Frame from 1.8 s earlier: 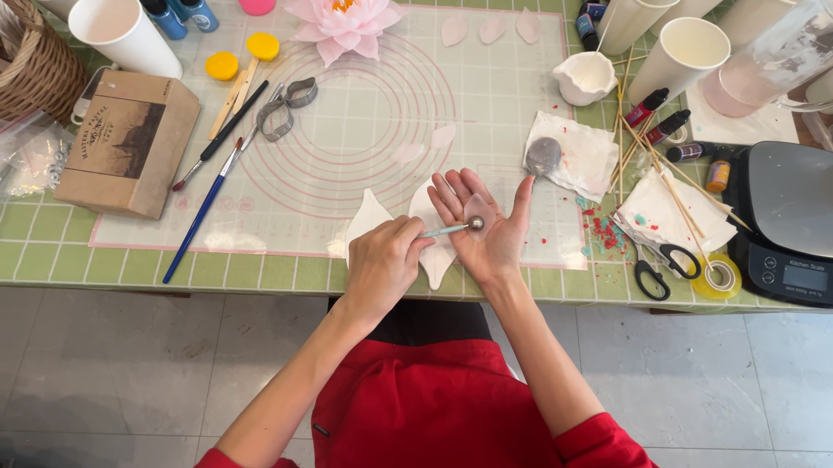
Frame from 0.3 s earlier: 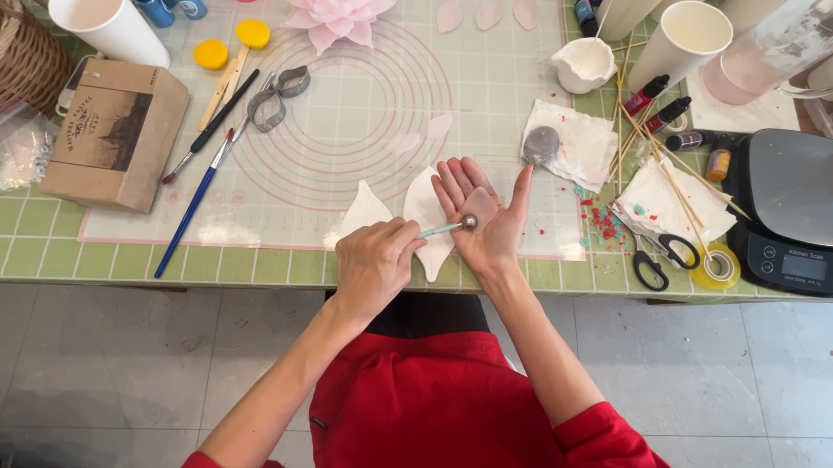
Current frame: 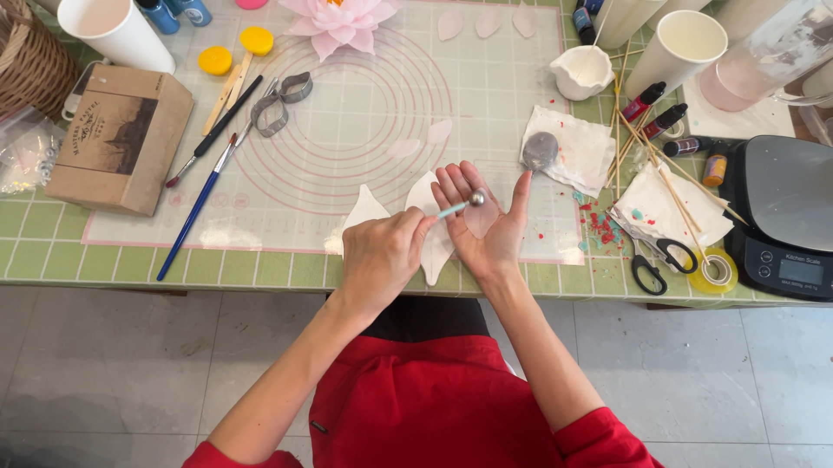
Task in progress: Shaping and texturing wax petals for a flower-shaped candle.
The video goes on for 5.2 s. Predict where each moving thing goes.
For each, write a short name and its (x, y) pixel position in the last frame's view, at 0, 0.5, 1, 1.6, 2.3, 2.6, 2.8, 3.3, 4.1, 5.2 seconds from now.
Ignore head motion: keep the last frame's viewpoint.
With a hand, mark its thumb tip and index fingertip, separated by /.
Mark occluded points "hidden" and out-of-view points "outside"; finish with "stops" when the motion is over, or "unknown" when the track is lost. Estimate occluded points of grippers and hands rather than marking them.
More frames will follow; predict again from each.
teal ball-tip modelling tool: (436, 217) (435, 223) (431, 203) (425, 211) (422, 211) (422, 215) (424, 213) (291, 174) (283, 182) (283, 182)
pale pink wax petal: (479, 214) (477, 210) (475, 215) (474, 217) (471, 220) (470, 222) (471, 223) (471, 218) (468, 228) (460, 221)
left hand: (434, 221)/(414, 234) (435, 226)/(417, 232) (429, 202)/(408, 219) (423, 210)/(402, 221) (420, 210)/(401, 225) (418, 213)/(402, 235) (419, 211)/(402, 237) (291, 178)/(282, 179) (456, 217)/(448, 214) (443, 213)/(445, 201)
right hand: (536, 173)/(463, 163) (536, 175)/(455, 160) (533, 176)/(452, 166) (532, 174)/(453, 171) (528, 172)/(452, 181) (524, 174)/(457, 188) (522, 174)/(451, 186) (507, 171)/(451, 153) (492, 164)/(423, 168) (467, 215)/(439, 216)

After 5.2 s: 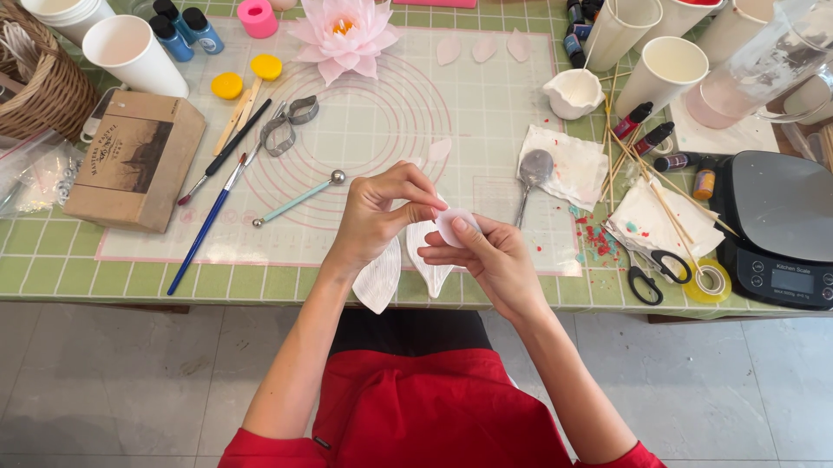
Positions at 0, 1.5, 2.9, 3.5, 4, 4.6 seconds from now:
pale pink wax petal: (456, 226) (451, 202) (421, 46) (417, 40) stops
left hand: (439, 219)/(441, 207) (428, 173)/(448, 156) (416, 33)/(413, 22) (395, 101)/(400, 94) (395, 145)/(404, 140) (376, 176)/(376, 172)
right hand: (462, 221)/(436, 224) (461, 220)/(444, 209) (489, 135)/(485, 120) (470, 183)/(468, 179) (465, 225)/(461, 214) (423, 172)/(429, 164)

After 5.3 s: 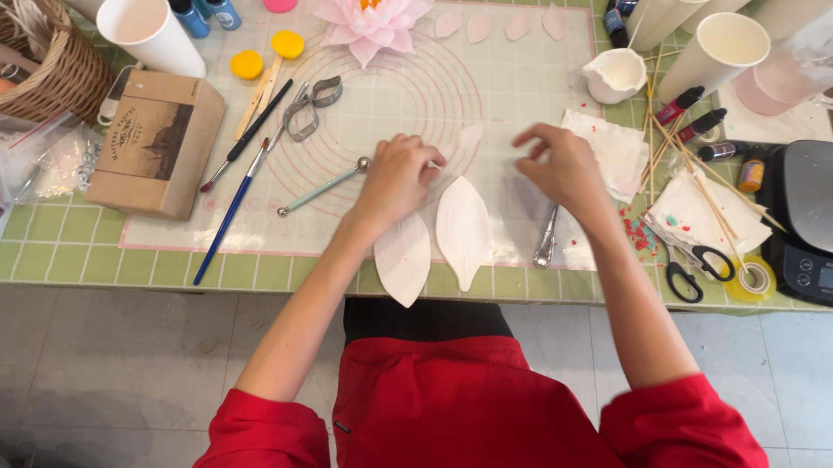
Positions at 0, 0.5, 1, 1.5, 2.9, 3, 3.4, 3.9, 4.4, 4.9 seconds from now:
left hand: (432, 174)/(440, 169) (454, 165)/(474, 164) (431, 172)/(449, 173) (429, 175)/(446, 172) (645, 196)/(670, 189) (645, 184)/(672, 180) (619, 185)/(645, 178) (418, 192)/(424, 193) (397, 200)/(405, 200) (418, 188)/(424, 178)
right hand: (519, 164)/(520, 146) (560, 187)/(561, 176) (548, 188)/(547, 175) (542, 190)/(541, 179) (692, 213)/(707, 184) (686, 213)/(691, 197) (663, 187)/(671, 173) (591, 192)/(586, 174) (496, 186)/(479, 176) (494, 176)/(479, 177)

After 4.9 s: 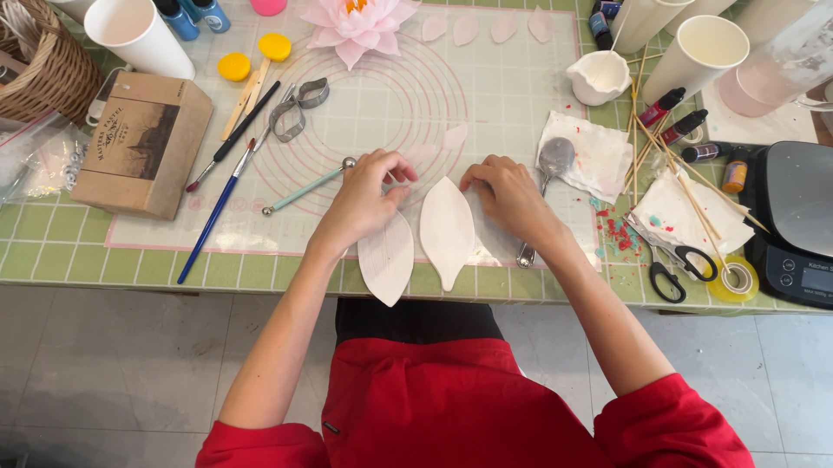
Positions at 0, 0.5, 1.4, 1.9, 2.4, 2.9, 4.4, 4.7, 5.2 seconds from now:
pale pink wax petal: (422, 153) (422, 153) hidden hidden (428, 174) (442, 249) stops
left hand: (403, 197)/(409, 188) (392, 160)/(381, 158) (424, 142)/(431, 140) (425, 147)/(426, 142) (431, 170)/(432, 166) (450, 239)/(450, 235) (451, 235)/(446, 233) (454, 230)/(447, 230) (393, 200)/(388, 184)
right hand: (479, 184)/(465, 186) (531, 205)/(540, 199) (596, 231)/(593, 218) (567, 224)/(568, 213) (492, 248)/(491, 238) (481, 265)/(479, 258) (467, 287)/(457, 273) stops

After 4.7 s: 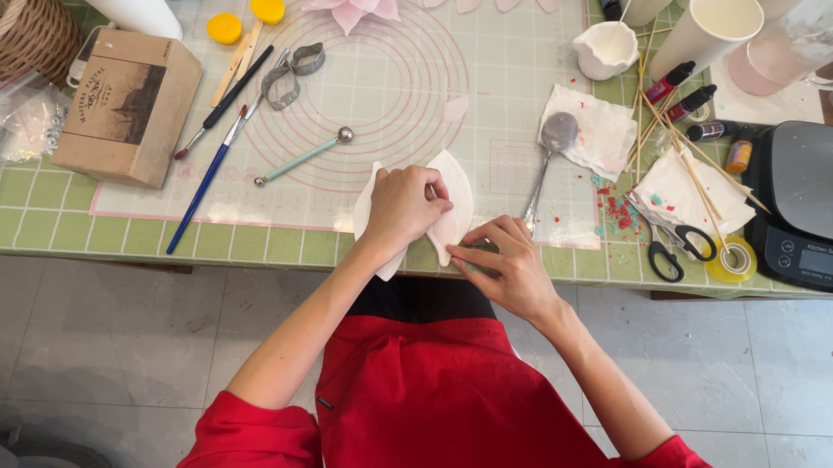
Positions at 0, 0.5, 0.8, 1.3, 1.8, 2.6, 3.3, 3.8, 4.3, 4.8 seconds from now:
white leaf-shaped silicone veiner half: (377, 224) (377, 224) (379, 221) (317, 229) (295, 225) (263, 230) (317, 212) (309, 228) (325, 220) (332, 212)
left hand: (451, 207)/(443, 207) (389, 174)/(383, 158) (383, 196)/(367, 169) (323, 202)/(304, 182) (345, 234)/(330, 211) (325, 238)/(314, 232) (189, 281)/(141, 261) (361, 207)/(356, 197) (362, 204)/(356, 195) (367, 207)/(365, 202)
right hand: (463, 266)/(451, 252) (461, 263)/(454, 249) (448, 254)/(442, 240) (381, 256)/(370, 242) (375, 243)/(364, 226) (362, 251)/(348, 228) (391, 236)/(380, 200) (392, 248)/(386, 206) (397, 243)/(389, 206) (399, 239)/(389, 208)

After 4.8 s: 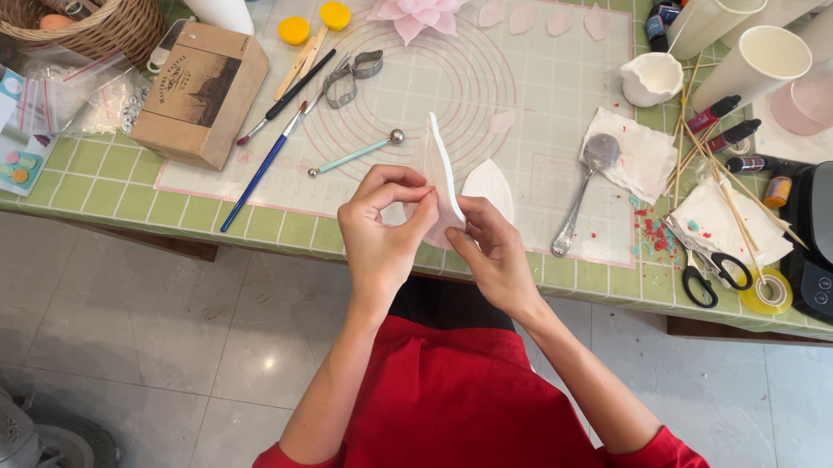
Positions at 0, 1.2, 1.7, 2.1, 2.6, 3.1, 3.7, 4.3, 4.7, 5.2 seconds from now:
white leaf-shaped silicone veiner half: (441, 182) (438, 172) (415, 187) (436, 217) (445, 190) (482, 195) (507, 192) (493, 209) (493, 206) (495, 200)
left hand: (432, 197)/(431, 193) (370, 166)/(381, 172) (369, 181)/(345, 146) (426, 201)/(410, 154) (287, 120)/(296, 136) (384, 179)/(370, 124) (496, 156)/(487, 155) (488, 172)/(484, 170) (490, 170)/(484, 166) (488, 161)/(483, 158)
right hand: (450, 235)/(445, 205) (458, 223)/(459, 186) (451, 229)/(443, 192) (459, 240)/(436, 200) (482, 222)/(477, 188) (517, 234)/(495, 196) (546, 232)/(523, 228) (494, 271)/(522, 222) (494, 266)/(519, 219) (501, 261)/(521, 218)

